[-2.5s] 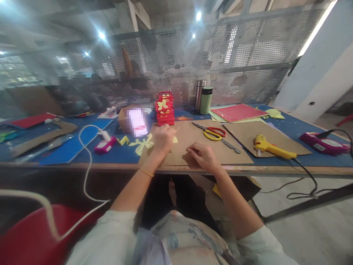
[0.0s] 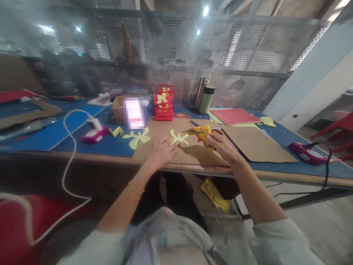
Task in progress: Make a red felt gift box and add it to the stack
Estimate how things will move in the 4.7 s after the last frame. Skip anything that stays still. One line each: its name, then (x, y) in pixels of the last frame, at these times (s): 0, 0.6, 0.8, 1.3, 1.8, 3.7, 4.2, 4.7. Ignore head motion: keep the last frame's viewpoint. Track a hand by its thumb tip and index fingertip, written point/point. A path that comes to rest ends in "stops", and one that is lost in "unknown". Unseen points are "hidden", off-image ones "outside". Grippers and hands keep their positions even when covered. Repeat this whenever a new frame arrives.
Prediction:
yellow hot glue gun: (205, 135) (198, 138) (197, 139) stops
left hand: (176, 150)/(178, 144) (177, 150)/(179, 145) (177, 150)/(179, 145) (177, 149)/(179, 145) (177, 150)/(179, 145) (169, 133)/(164, 135) (168, 132)/(168, 135) (173, 132)/(171, 136)
right hand: (203, 136)/(199, 143) (198, 138)/(198, 146) (196, 139)/(199, 148) stops

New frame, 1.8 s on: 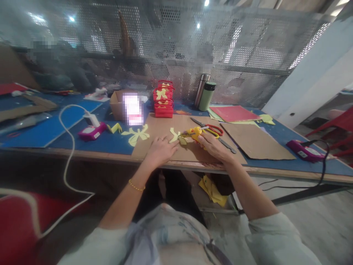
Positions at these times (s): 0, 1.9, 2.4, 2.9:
left hand: (177, 147)/(179, 142) (169, 130)/(164, 132) (168, 129)/(168, 131) (173, 129)/(171, 133)

